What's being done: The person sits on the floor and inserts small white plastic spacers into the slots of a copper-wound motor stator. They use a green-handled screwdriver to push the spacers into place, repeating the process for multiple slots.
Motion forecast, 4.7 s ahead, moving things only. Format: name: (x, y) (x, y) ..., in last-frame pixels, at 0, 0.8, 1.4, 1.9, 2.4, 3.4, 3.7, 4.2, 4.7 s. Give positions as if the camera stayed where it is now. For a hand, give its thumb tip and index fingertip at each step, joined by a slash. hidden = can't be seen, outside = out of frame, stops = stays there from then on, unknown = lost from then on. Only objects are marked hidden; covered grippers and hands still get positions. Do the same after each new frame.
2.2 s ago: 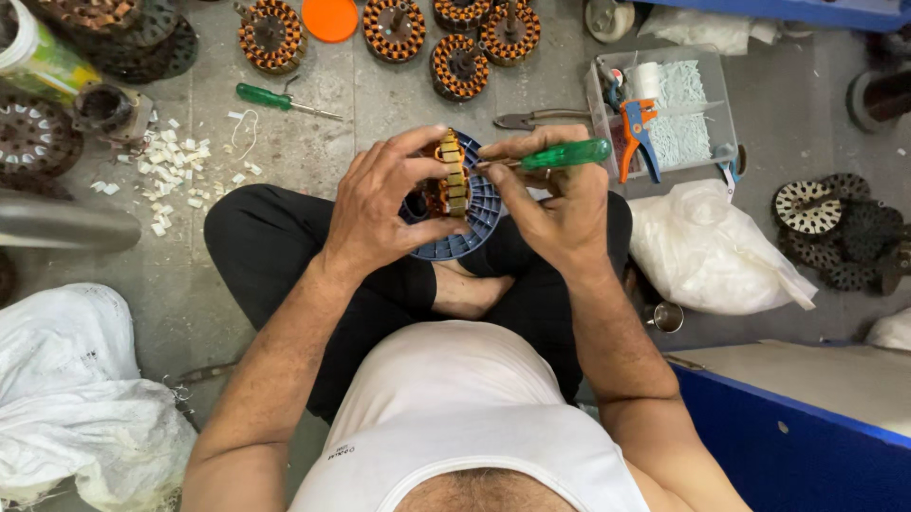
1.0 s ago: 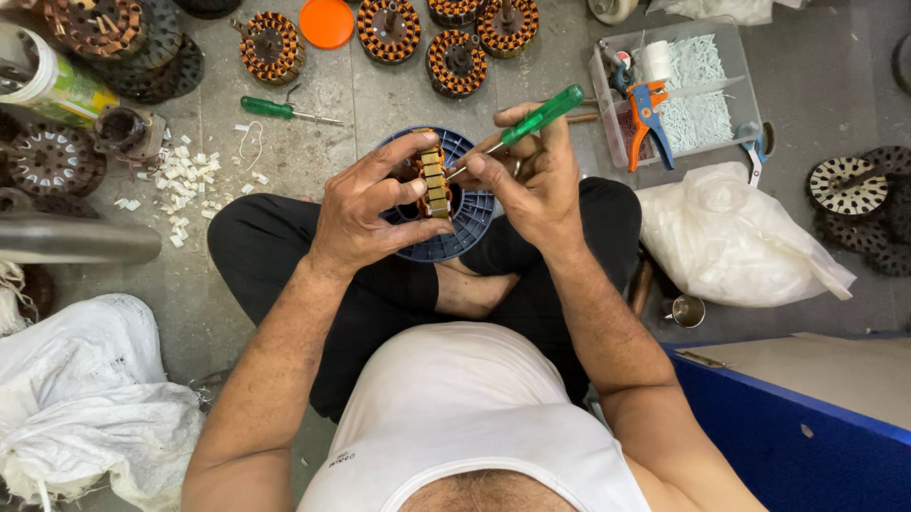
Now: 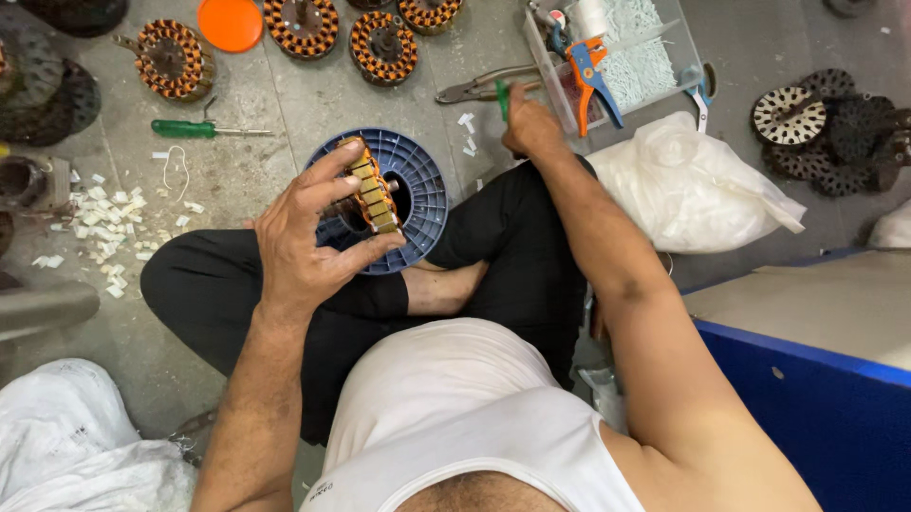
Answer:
copper-wound motor stator with shaft: (372, 189) (377, 201) (370, 205) (370, 205) (370, 205) (403, 195) stops
green-handled screwdriver: (504, 105) hidden hidden (486, 150) stops
small white plastic spacer: hidden hidden hidden (439, 300) (438, 309) (429, 197) (426, 196) (420, 193) hidden
left hand: (408, 239)/(350, 182) (348, 252)/(294, 186) (394, 281)/(380, 266) (434, 310)/(438, 296) (433, 317)/(424, 306) (409, 218)/(385, 139) (399, 212)/(388, 141) stops
right hand: (511, 134)/(519, 83) (476, 127)/(476, 130) (478, 135)/(479, 132) (449, 297)/(451, 290) (447, 303)/(451, 295) (440, 211)/(440, 191) (433, 204)/(436, 189) (432, 203)/(431, 187) (424, 193)/(424, 184)

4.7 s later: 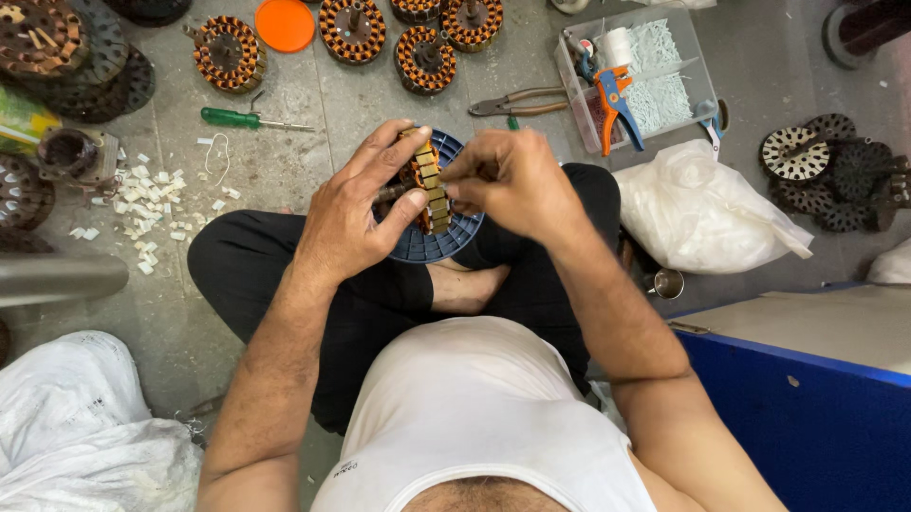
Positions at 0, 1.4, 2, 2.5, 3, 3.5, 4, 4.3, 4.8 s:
green-handled screwdriver: (514, 127) (514, 127) (514, 127) (519, 138) (562, 113) (498, 282) (371, 318) (401, 283) (590, 250)
left hand: (425, 196)/(423, 134) (420, 203)/(418, 129) (438, 234)/(411, 130) (426, 222)/(418, 145) (416, 216)/(417, 149) (420, 230)/(418, 146) (425, 228)/(422, 150) (422, 219)/(424, 150) (420, 218)/(425, 154)
right hand: (449, 185)/(449, 176) (437, 184)/(461, 164) (522, 150)/(527, 142) (526, 147)/(528, 137) (533, 127)/(544, 108) (458, 219)/(486, 201) (417, 252)/(415, 225) (423, 239)/(408, 218) (467, 220)/(497, 210)

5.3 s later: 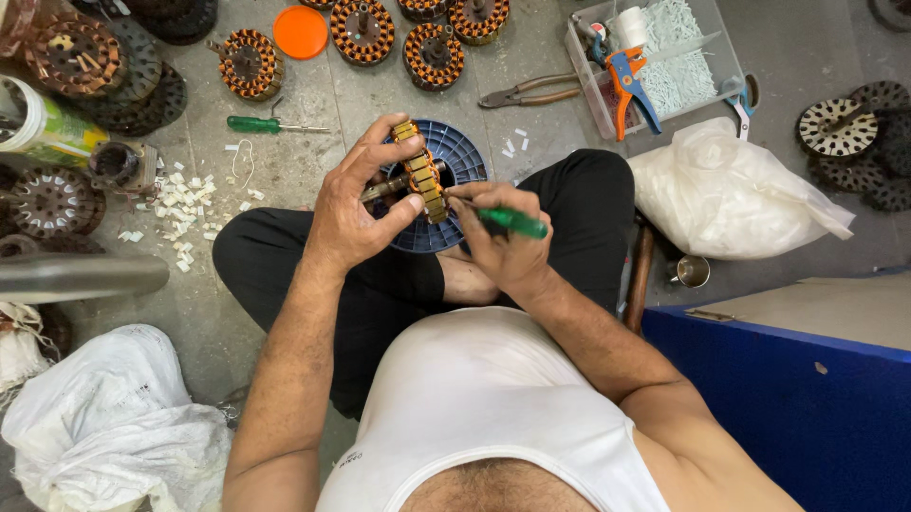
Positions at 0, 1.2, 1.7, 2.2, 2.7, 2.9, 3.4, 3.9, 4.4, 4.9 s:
copper-wound motor stator with shaft: (423, 172) (419, 175) (415, 169) (416, 155) (419, 172) stops
green-handled screwdriver: (497, 216) (532, 196) (472, 194) (380, 212) (502, 176) (480, 178) (498, 188) (505, 154) (510, 172) (532, 154)
left hand: (415, 205)/(416, 146) (414, 206)/(414, 148) (440, 232)/(413, 144) (430, 216)/(418, 141) (438, 228)/(405, 192) (438, 232)/(403, 200) (437, 234)/(406, 199) (439, 235)/(411, 202) (438, 231)/(406, 199) (425, 234)/(388, 183)
right hand: (454, 205)/(483, 196) (476, 195)/(507, 182) (434, 196)/(452, 171) (405, 211)/(393, 194) (456, 182)/(483, 158) (444, 188)/(462, 164) (452, 188)/(472, 171) (458, 177)/(484, 145) (457, 186)/(486, 158) (550, 138)/(562, 101)

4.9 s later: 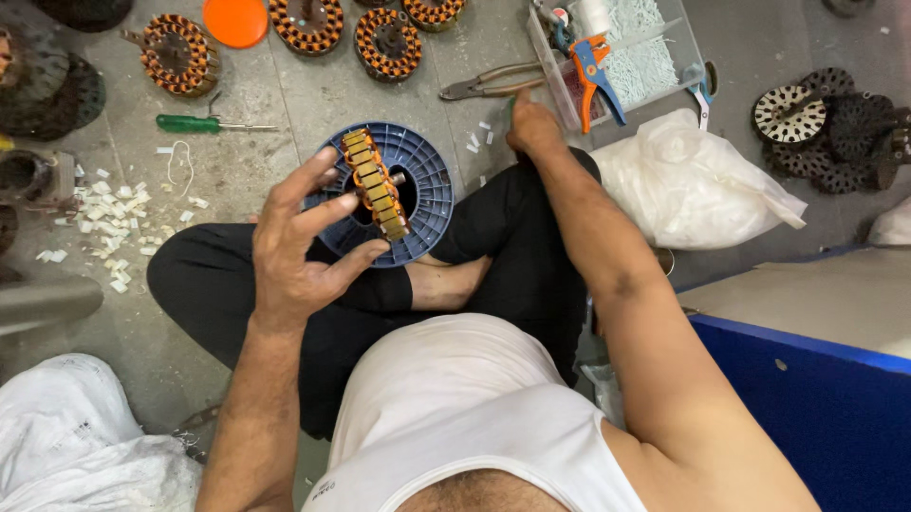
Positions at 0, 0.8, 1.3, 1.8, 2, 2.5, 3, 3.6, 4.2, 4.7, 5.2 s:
copper-wound motor stator with shaft: (374, 185) (386, 187) (390, 185) (390, 185) (390, 185) (390, 185) (413, 183) (408, 182) (408, 182) (406, 185) (401, 190)
green-handled screwdriver: (497, 157) (526, 128) stops
small white plastic spacer: hidden hidden (475, 247) (471, 294) (463, 293) (448, 287) (438, 199) (432, 194) stops
left hand: (392, 247)/(349, 199) (336, 250)/(301, 234) (451, 286)/(449, 260) (463, 301)/(459, 290) (457, 307)/(455, 297) (443, 296)/(436, 284) (411, 215)/(411, 156) (408, 211)/(409, 156) (413, 213)/(409, 159) (411, 215)/(410, 162) (403, 218)/(405, 163)
right hand: (516, 132)/(525, 95) (491, 124)/(491, 115) (497, 243)/(496, 242) (477, 301)/(473, 282) (471, 304)/(467, 288) (463, 284)/(453, 265) (447, 212)/(449, 191) (442, 205)/(445, 195) (444, 207)/(442, 189) (436, 199)/(437, 192) (445, 194)/(444, 180)

